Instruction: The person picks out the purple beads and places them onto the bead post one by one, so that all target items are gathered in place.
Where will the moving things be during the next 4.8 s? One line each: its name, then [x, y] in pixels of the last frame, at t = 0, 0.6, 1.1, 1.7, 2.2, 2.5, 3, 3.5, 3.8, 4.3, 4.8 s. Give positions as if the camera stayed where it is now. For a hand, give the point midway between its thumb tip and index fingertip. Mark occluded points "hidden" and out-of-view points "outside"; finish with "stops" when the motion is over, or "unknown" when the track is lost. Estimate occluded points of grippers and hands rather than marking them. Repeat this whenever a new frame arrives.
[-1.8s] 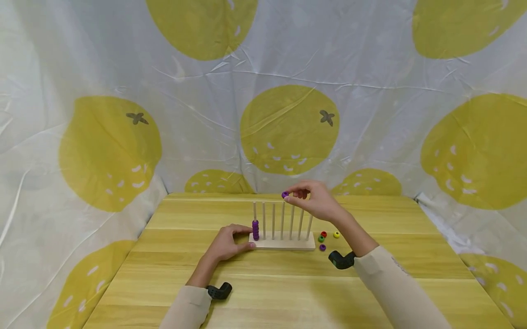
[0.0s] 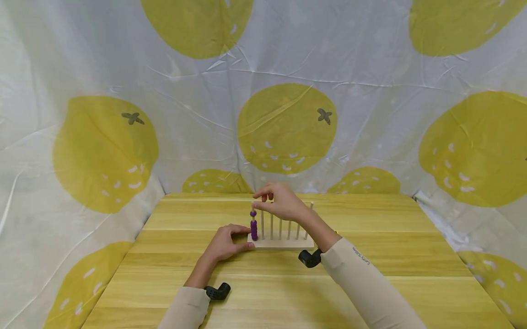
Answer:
right hand: [246, 203] [257, 202] [282, 199] [310, 204] [321, 215] [322, 226] [323, 237] [319, 246] [319, 247] [316, 250] [316, 251]

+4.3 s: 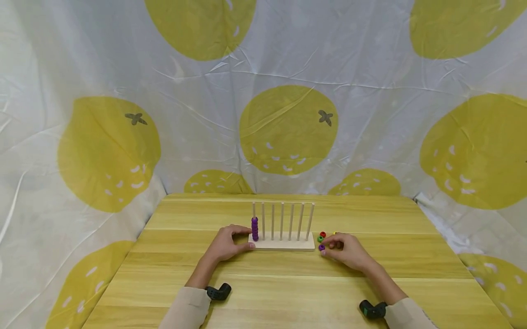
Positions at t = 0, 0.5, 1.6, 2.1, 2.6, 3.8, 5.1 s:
purple bead: [322, 248] [323, 247] [327, 236] [329, 223] [324, 210] [291, 196] [256, 199]
right hand: [317, 251] [316, 252] [322, 239] [323, 227] [319, 214] [286, 199] [249, 203]

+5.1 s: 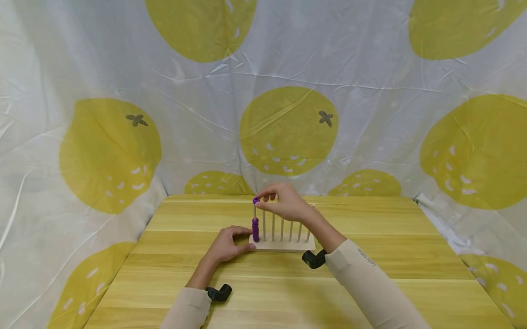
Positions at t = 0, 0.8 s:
purple bead: [256, 200] [255, 213]

